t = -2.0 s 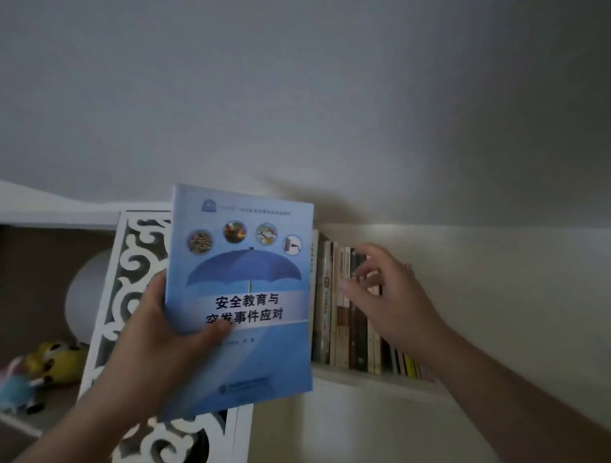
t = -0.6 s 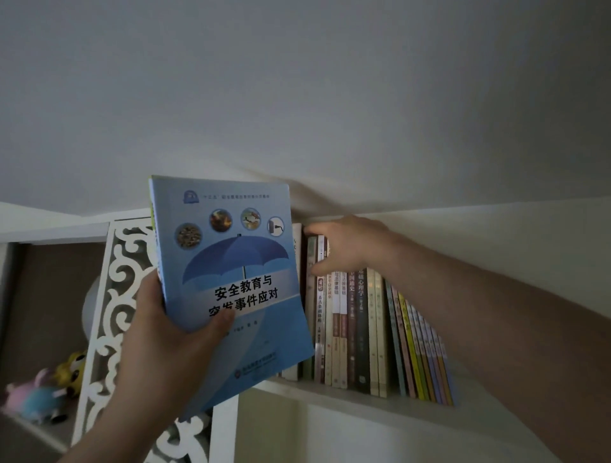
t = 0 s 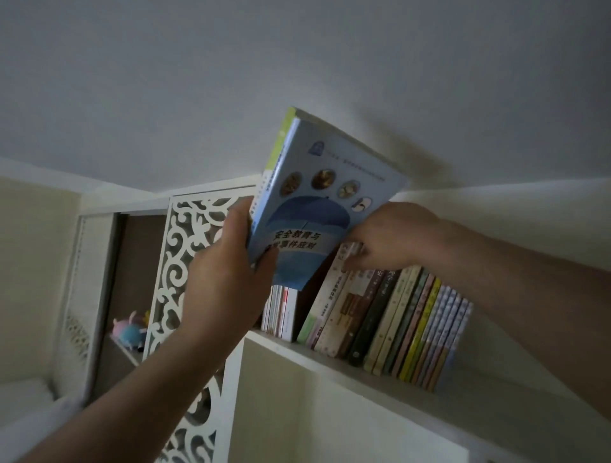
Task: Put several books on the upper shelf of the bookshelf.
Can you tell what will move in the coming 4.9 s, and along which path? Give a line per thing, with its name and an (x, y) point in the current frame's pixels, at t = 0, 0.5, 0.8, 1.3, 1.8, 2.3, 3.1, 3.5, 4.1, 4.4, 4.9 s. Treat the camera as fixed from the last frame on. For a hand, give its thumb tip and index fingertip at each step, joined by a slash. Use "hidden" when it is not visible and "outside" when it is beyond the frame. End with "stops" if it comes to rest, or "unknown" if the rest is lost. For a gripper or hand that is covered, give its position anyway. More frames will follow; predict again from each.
blue umbrella-cover book bunched with a green-spined book: (310, 205) (308, 208) (316, 233) (307, 251) (297, 252) (291, 260) stops
bunch of cream, brown and black paperbacks: (355, 305) (360, 300) (354, 296) (358, 295) (374, 294) (393, 291) (393, 291) (356, 264) (359, 265) (344, 267) (337, 269)
bunch of thin colourful booklets: (432, 329) (452, 371) (452, 371) (452, 371) (452, 371) (452, 371) (591, 377) (425, 305) (409, 293) (408, 286) (417, 339)
left hand: (275, 247)/(254, 200) (295, 251)/(270, 208) (313, 258)/(303, 245) (310, 283)/(289, 251) (297, 297)/(295, 265) (311, 287)/(310, 257) (559, 394)/(604, 285) (442, 251)/(384, 200) (366, 339)/(377, 331) (385, 291)/(396, 259) (465, 277)/(447, 262)
right hand: (340, 267)/(336, 243) (329, 214)/(346, 228) (327, 215)/(349, 233) (316, 225)/(321, 210) (298, 232)/(298, 210) (334, 198)/(338, 154) (605, 318)/outside (381, 203)/(429, 163) (354, 326)/(442, 260) (368, 324)/(431, 264) (376, 345)/(410, 317)

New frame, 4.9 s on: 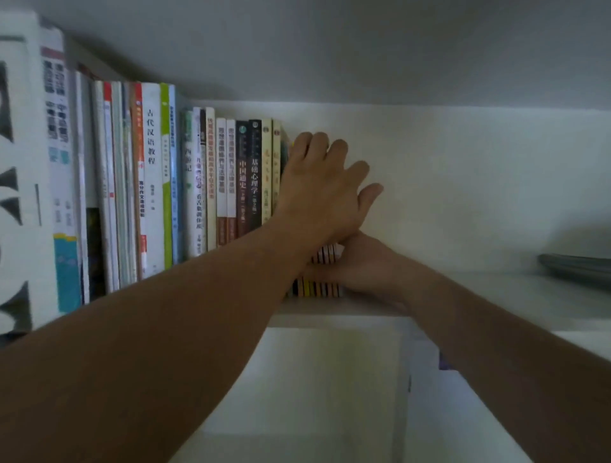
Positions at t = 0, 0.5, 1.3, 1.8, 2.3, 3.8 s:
bunch of thin colourful booklets: (320, 258) (307, 199) hidden hidden hidden hidden
left hand: (368, 189)/(342, 178) (359, 235)/(359, 197) outside outside outside outside
right hand: (290, 274)/(307, 239) (303, 271)/(307, 239) outside outside outside outside

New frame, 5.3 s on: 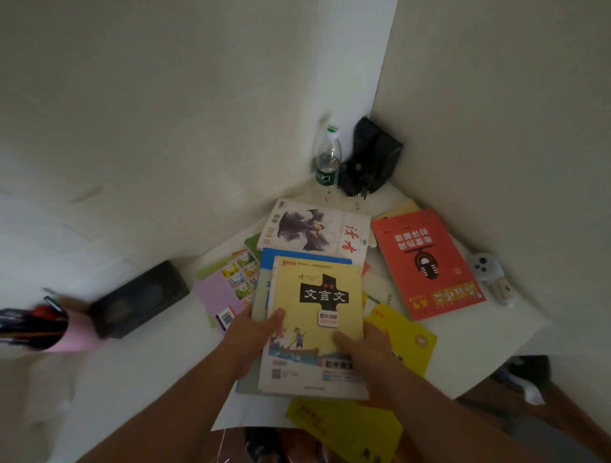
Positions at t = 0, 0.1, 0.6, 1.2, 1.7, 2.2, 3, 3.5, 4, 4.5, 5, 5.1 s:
pale green exam book with blue top band: (264, 310) (263, 306) (286, 343) (217, 351) (121, 402) hidden hidden hidden hidden hidden hidden hidden
pale yellow book with black cross design: (315, 327) (321, 325) (378, 280) (378, 280) (378, 280) hidden hidden hidden hidden hidden hidden hidden
left hand: (286, 308)/(277, 305) (272, 303)/(276, 306) (252, 328)/(269, 336) (198, 372)/(188, 362) outside unknown
right hand: (332, 331)/(342, 327) (344, 327)/(350, 324) (334, 358)/(340, 373) (253, 343)/(244, 333) (86, 453)/(82, 422) unknown

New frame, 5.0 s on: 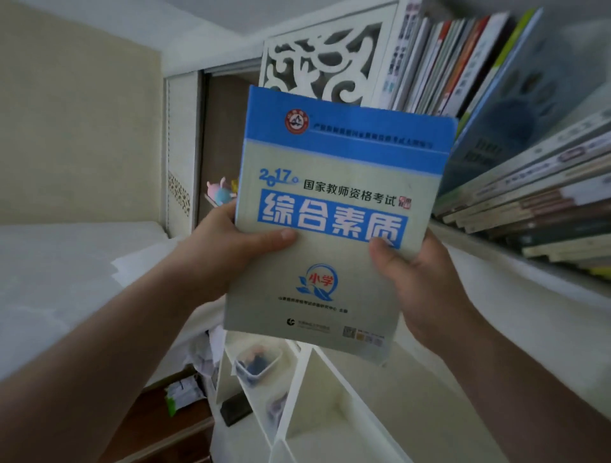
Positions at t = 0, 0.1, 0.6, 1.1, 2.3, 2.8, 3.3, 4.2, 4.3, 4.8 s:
blue umbrella-cover book bunched with a green-spined book: (511, 110) (511, 110) (511, 110) (462, 136) (469, 153) (473, 158) (534, 123) stops
pale green exam book with blue top band: (329, 224) (357, 206) (389, 182) (282, 88) (283, 94) (304, 94) (366, 78) (451, 91) (466, 102) (498, 92)
bunch of cream, brown and black paperbacks: (544, 200) (544, 200) (544, 200) (544, 200) (544, 200) (544, 200) outside outside stops
bunch of thin colourful booklets: (594, 271) (594, 271) (594, 271) (594, 271) (594, 271) (594, 271) outside outside stops
bunch of tall white books with red spine markings: (449, 67) (449, 67) (449, 67) (425, 114) (418, 127) (425, 121) hidden hidden hidden (420, 136)
left hand: (293, 243)/(289, 218) (312, 226)/(310, 201) (345, 191)/(346, 171) (272, 101)/(260, 82) (269, 96)/(262, 85) (288, 96)/(282, 83) (346, 76)/(351, 62) (435, 97)/(429, 76) (454, 104)/(452, 79) (490, 100)/(493, 55)
right hand: (372, 240)/(372, 228) (397, 228)/(397, 217) (433, 202)/(432, 190) (434, 116)/(471, 35) (386, 128)/(462, 2) (393, 116)/outside (457, 222)/(443, 203) (501, 128)/(501, 111) (511, 109)/(511, 93) (533, 60)/(531, 64)

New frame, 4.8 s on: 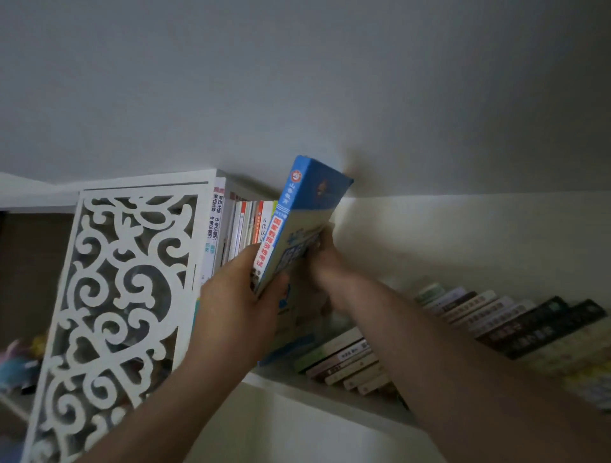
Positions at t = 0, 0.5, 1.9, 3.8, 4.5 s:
blue umbrella-cover book bunched with a green-spined book: (275, 208) (275, 208) (275, 208) (277, 305) (292, 325)
pale green exam book with blue top band: (291, 258) (293, 248) (279, 271) (134, 256) (181, 206)
bunch of tall white books with red spine markings: (248, 234) (248, 234) (248, 234) (241, 289) (256, 308)
left hand: (281, 274)/(274, 242) (296, 298)/(287, 244) (301, 251)/(280, 226) (96, 257)/(74, 203) (138, 214)/(129, 152)
right hand: (309, 232)/(311, 230) (291, 214)/(293, 205) (251, 310)/(269, 270) (249, 219)/(263, 204) (276, 251)/(285, 238)

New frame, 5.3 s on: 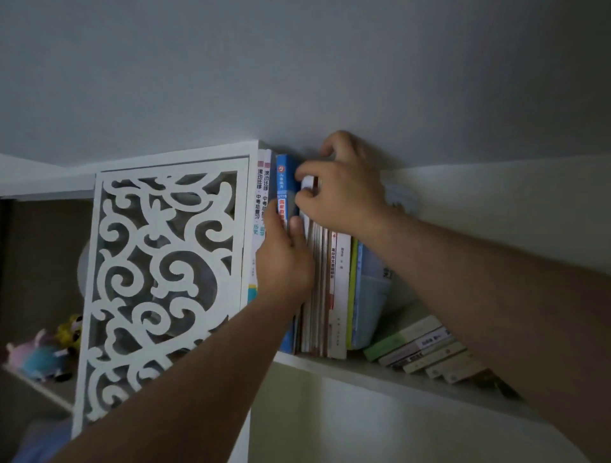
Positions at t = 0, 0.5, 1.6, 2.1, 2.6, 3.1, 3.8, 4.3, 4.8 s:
blue umbrella-cover book bunched with a green-spined book: (363, 277) (375, 251) (347, 233) (344, 258) (344, 251) stops
pale green exam book with blue top band: (285, 243) (302, 250) (271, 233) (270, 240) stops
bunch of cream, brown and black paperbacks: (439, 353) (439, 353) (439, 353) (439, 353) (520, 330) (493, 324) (394, 287) (389, 283) (387, 282)
bunch of thin colourful booklets: (586, 390) (586, 390) (586, 390) (586, 390) outside outside (504, 300) (500, 298) (494, 295)
bunch of tall white books with red spine markings: (325, 272) (341, 265) (314, 250) (305, 255) (309, 247) stops
left hand: (294, 214)/(279, 194) (299, 260)/(285, 234) (364, 264)/(364, 209) (349, 256)/(361, 207) outside outside (458, 221)/(449, 184) (451, 294)/(451, 188) (466, 260)/(449, 195)
right hand: (303, 193)/(302, 188) (331, 243)/(359, 222) (304, 273)/(339, 229) outside outside outside (449, 287)/(475, 251) (459, 308)/(472, 255) (458, 320)/(478, 247)

